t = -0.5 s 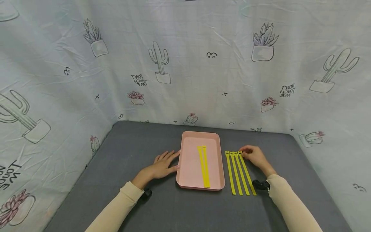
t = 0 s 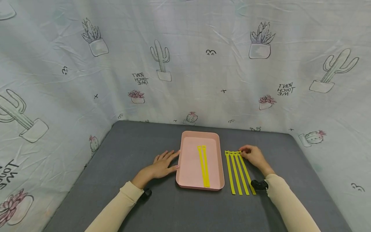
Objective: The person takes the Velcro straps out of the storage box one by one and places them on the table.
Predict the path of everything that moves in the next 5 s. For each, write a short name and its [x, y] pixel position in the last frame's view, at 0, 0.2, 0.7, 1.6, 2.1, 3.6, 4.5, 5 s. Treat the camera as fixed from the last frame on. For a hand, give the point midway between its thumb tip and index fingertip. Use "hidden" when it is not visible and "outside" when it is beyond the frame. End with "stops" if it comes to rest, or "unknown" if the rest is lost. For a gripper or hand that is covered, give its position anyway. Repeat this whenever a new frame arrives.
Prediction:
right hand: [240, 153] [239, 153] [235, 144] [204, 138] [199, 146] [198, 150] stops

